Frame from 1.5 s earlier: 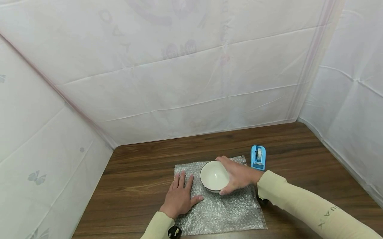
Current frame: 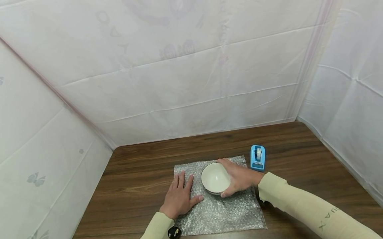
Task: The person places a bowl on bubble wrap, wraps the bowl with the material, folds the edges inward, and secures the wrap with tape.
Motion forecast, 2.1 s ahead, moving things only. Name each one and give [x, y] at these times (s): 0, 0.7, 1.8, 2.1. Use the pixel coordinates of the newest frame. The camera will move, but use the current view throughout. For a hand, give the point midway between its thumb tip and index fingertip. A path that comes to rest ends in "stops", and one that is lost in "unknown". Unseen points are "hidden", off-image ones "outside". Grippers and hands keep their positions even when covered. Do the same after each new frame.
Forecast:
right hand: [212, 179] [213, 179] [219, 176] [222, 175]

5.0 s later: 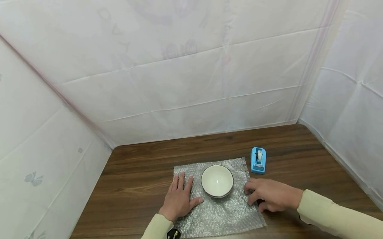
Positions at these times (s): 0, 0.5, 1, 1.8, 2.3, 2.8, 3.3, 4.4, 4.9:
sheet of bubble wrap: [218, 200] [217, 200] [218, 200] [216, 200] [216, 201] [214, 201] [214, 201] [210, 197] [211, 199]
right hand: [249, 212] [246, 208] [246, 209] [243, 200] [241, 197] [240, 195] [238, 193] [233, 190] [232, 190]

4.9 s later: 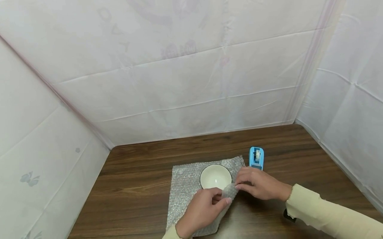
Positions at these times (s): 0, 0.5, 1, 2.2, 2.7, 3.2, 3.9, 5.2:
sheet of bubble wrap: [209, 198] [218, 203] [215, 202] [210, 199] stops
left hand: [225, 200] [220, 195] [215, 188] [205, 181] stops
right hand: [230, 189] [229, 189] [230, 187] [235, 182] [237, 181] [240, 179] [243, 172] [233, 157]

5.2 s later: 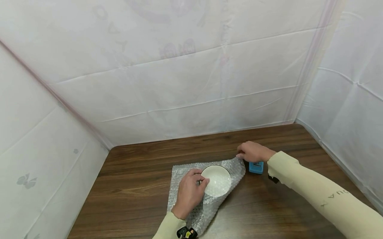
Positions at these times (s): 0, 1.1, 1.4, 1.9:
right hand: [233, 157] [231, 156] [228, 156] [221, 162]

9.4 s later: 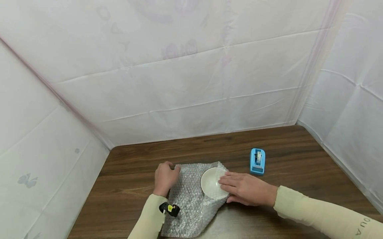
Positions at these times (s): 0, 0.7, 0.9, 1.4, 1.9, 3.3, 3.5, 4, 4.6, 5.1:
sheet of bubble wrap: [198, 199] [198, 197] [199, 197] [200, 197] [209, 198] [211, 193] [211, 193] [211, 193] [211, 193] [205, 200]
left hand: [172, 168] [177, 166] [179, 161] [186, 158] [205, 169] [216, 185] [216, 187] [217, 187] [215, 188] [181, 191]

